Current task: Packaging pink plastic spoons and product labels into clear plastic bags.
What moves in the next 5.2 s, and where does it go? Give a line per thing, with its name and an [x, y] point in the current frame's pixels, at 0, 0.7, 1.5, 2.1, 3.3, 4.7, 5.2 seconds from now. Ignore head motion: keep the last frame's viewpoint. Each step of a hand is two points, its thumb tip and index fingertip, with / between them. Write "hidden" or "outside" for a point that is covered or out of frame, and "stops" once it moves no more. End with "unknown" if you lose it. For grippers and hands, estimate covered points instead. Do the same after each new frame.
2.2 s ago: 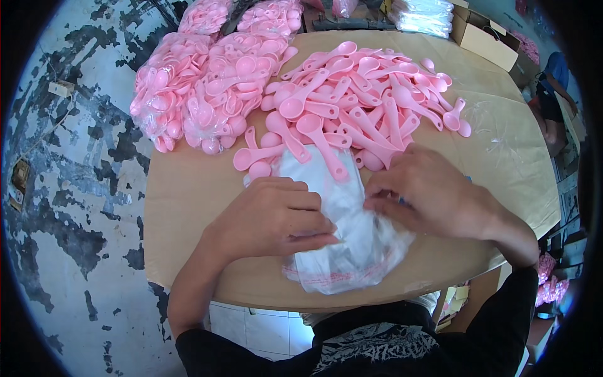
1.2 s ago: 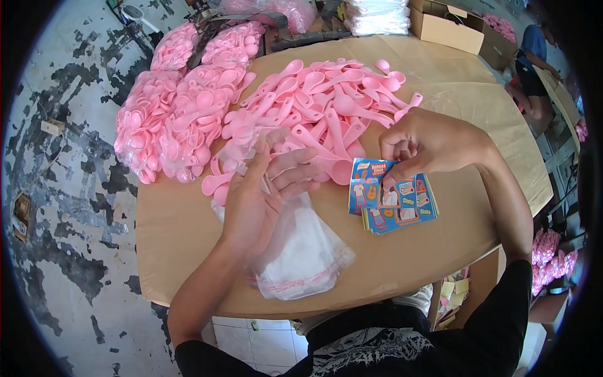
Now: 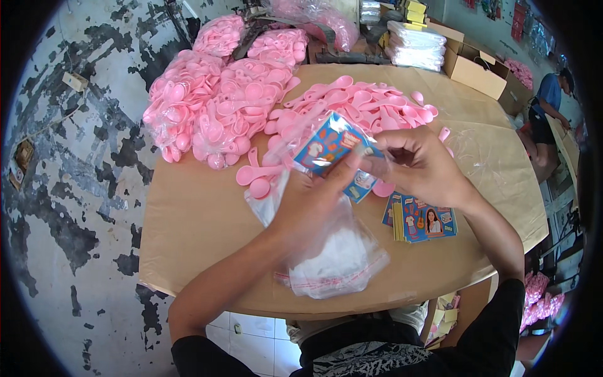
clear plastic bag: [318, 151] [307, 148] [290, 143] [304, 145] [305, 140] [395, 231] [389, 228]
blue label card with yellow back: [339, 156] [286, 144] [283, 134] [284, 137] [280, 141] [391, 252] [392, 241]
pink plastic spoon: hidden hidden hidden [396, 161] [322, 133] [396, 217] [388, 210]
left hand: [355, 151]/[361, 148] [315, 152]/[315, 114] [298, 127]/[298, 98] [302, 132]/[302, 103] [309, 131]/[302, 106] [395, 249]/[405, 204] [367, 193]/[376, 172]
right hand: [367, 167]/[355, 159] [365, 149]/[371, 155] [417, 156]/[403, 148] [420, 152]/[415, 148] [382, 133]/[375, 124] [395, 152]/[379, 118] [386, 161]/[386, 150]

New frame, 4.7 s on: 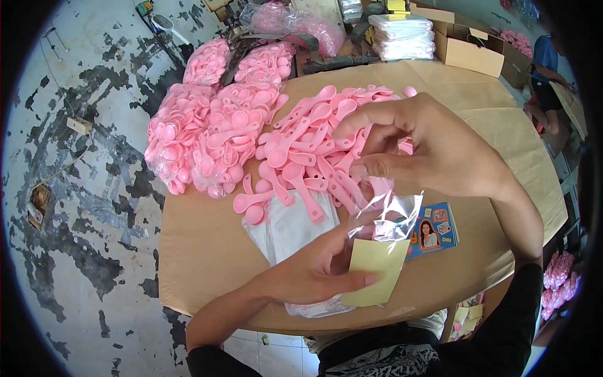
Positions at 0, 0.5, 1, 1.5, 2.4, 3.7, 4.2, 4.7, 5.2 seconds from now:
clear plastic bag: [380, 250] [370, 249] [367, 251] [329, 208] [339, 217] [352, 232] [361, 237] [363, 238] [373, 239]
blue label card with yellow back: [375, 272] [371, 265] [368, 265] [332, 220] [339, 227] [352, 248] [360, 252] [362, 246] [373, 243]
pink plastic spoon: [381, 236] [369, 230] [367, 227] hidden hidden [354, 208] [360, 214] [363, 206] [369, 203]
left hand: [379, 270]/[391, 219] [345, 214]/[357, 189] [340, 208]/[341, 176] [299, 167]/[311, 149] [319, 188]/[337, 178] [334, 193]/[351, 175] [337, 198]/[353, 178] [346, 206]/[359, 187] [338, 213]/[359, 204]
right hand: [363, 172]/[340, 137] [358, 180]/[358, 168] [360, 182]/[369, 172] [467, 86]/[460, 81] [459, 110]/[457, 110] [391, 208]/[381, 177] [377, 218]/[362, 202] [386, 202]/[373, 191] [403, 199]/[382, 198]

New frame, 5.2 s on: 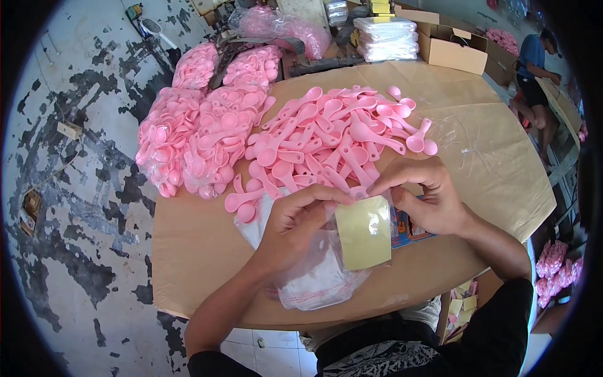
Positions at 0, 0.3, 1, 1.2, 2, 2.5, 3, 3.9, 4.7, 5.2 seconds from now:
clear plastic bag: [364, 229] [366, 232] [375, 211] [503, 208] hidden hidden hidden hidden hidden hidden
blue label card with yellow back: [364, 233] [366, 237] [375, 217] [501, 213] hidden hidden hidden hidden hidden hidden
pink plastic spoon: [358, 195] [364, 200] [372, 177] [528, 170] hidden hidden hidden hidden hidden hidden
clear plastic bag: hidden hidden hidden hidden [306, 253] [307, 252] [337, 205] [296, 176] [305, 186] [344, 201]
blue label card with yellow back: [407, 226] [407, 226] [407, 226] [407, 226] [407, 226] [407, 226] [407, 226] [390, 177] [362, 184] [357, 203]
left hand: [329, 205]/[349, 197] [330, 210]/[348, 210] [352, 224]/[333, 197] [310, 348]/[322, 346] [335, 372]/[340, 358] outside/[332, 366] [314, 292]/[316, 258] [307, 165]/[309, 147] [340, 180]/[340, 161] [323, 189]/[338, 148]
right hand: [390, 190]/[371, 190] [396, 193]/[382, 201] [389, 183]/[386, 170] [523, 183]/[527, 173] [425, 242]/[419, 233] [329, 242]/[325, 208] [369, 178]/[345, 156] [393, 182]/[393, 178] [373, 193]/[369, 188] [364, 208]/[357, 200]

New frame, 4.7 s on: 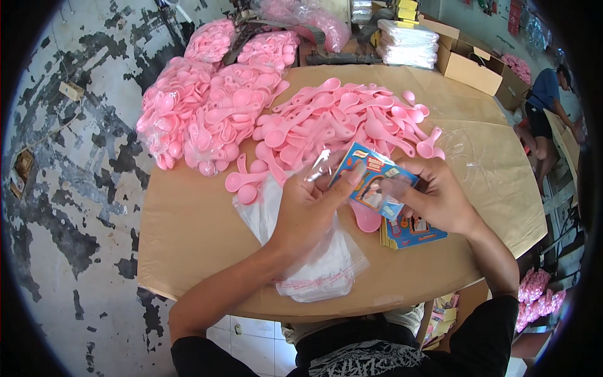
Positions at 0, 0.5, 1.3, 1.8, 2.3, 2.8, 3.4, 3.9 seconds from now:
clear plastic bag: [320, 174] [363, 194] [339, 190] [315, 166] [323, 168] [362, 127] [331, 174] [376, 227]
blue label card with yellow back: [374, 181] [376, 198] [304, 192] [282, 167] [289, 166] [344, 135] [341, 203] [378, 245]
pink plastic spoon: [388, 137] [388, 137] [388, 137] [388, 140] [386, 168] [403, 123] [388, 178] [376, 211]
left hand: [355, 173]/[354, 154] [342, 179]/[358, 141] [374, 233]/[361, 183] [336, 176]/[312, 131] [340, 180]/[321, 125] [336, 154]/[317, 121] [369, 213]/[367, 167] [351, 196]/[360, 180]
right hand: [385, 191]/[380, 185] [375, 204]/[368, 196] [391, 211]/[383, 202] [404, 153]/[399, 137] [421, 164]/[401, 162] [429, 112]/[420, 116] [358, 109]/[356, 69] [364, 171]/[349, 151]

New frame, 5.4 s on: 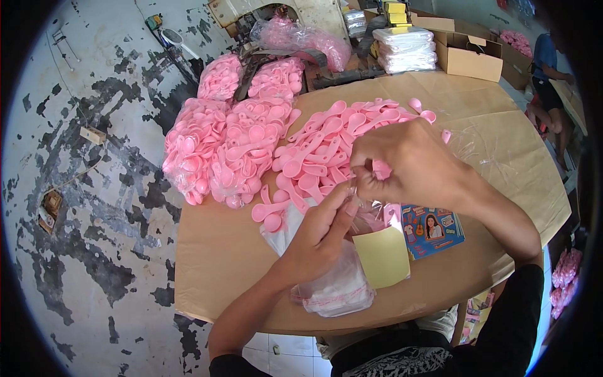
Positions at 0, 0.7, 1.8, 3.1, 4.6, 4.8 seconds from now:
clear plastic bag: [379, 240] [353, 252] [370, 247] [369, 235] [402, 252] [403, 252]
blue label card with yellow back: [382, 257] [351, 272] [371, 264] [371, 262] [402, 261] [403, 260]
pink plastic spoon: [392, 219] [371, 237] [381, 229] [386, 225] [413, 227] [416, 224]
left hand: [356, 205]/[366, 186] [346, 201]/[361, 181] [349, 203]/[366, 198] [347, 203]/[362, 189] [385, 231]/[396, 213] [386, 235]/[397, 216]
right hand: [368, 173]/[375, 167] [498, 93]/[484, 90] [492, 150]/[487, 172] [500, 152]/[488, 147] [416, 225]/[407, 214] [416, 228]/[406, 215]

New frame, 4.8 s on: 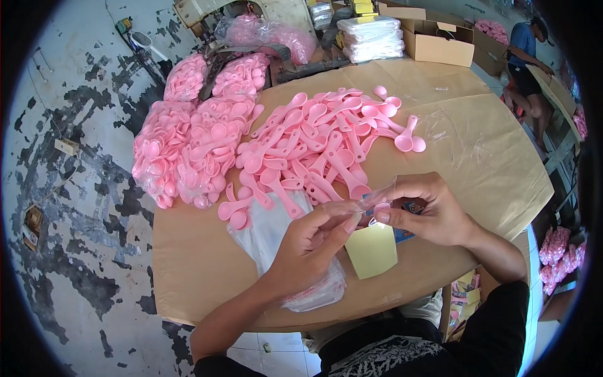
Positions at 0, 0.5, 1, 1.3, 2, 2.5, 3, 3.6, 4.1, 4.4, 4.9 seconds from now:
pink plastic spoon: [382, 212] [381, 222] [386, 217] [390, 214] [398, 208] hidden hidden hidden hidden hidden hidden
clear plastic bag: hidden hidden hidden hidden [306, 248] [306, 248] [313, 249] [375, 213] [300, 172] [274, 176] [266, 181]
blue label card with yellow back: [398, 222] [398, 222] [398, 222] [398, 222] [398, 222] [398, 222] [398, 222] [398, 222] [398, 222] [386, 201] [349, 173]
left hand: [350, 225]/[362, 205] [348, 227]/[365, 216] [340, 234]/[363, 221] [347, 237]/[355, 230] [357, 226]/[349, 225] [262, 235]/[244, 233] [280, 260]/[258, 250] [264, 250]/[270, 238] [281, 158]/[310, 149] [273, 173]/[285, 163] [283, 169]/[281, 169]
right hand: [382, 216]/[370, 203] [392, 217]/[372, 213] [406, 224]/[388, 231] [405, 226]/[389, 233] [387, 229]/[384, 201] [400, 263]/[405, 242] [324, 243]/[341, 235] [364, 186]/[363, 186] [393, 191]/[390, 176] [398, 190]/[400, 187] [365, 170]/[364, 172]

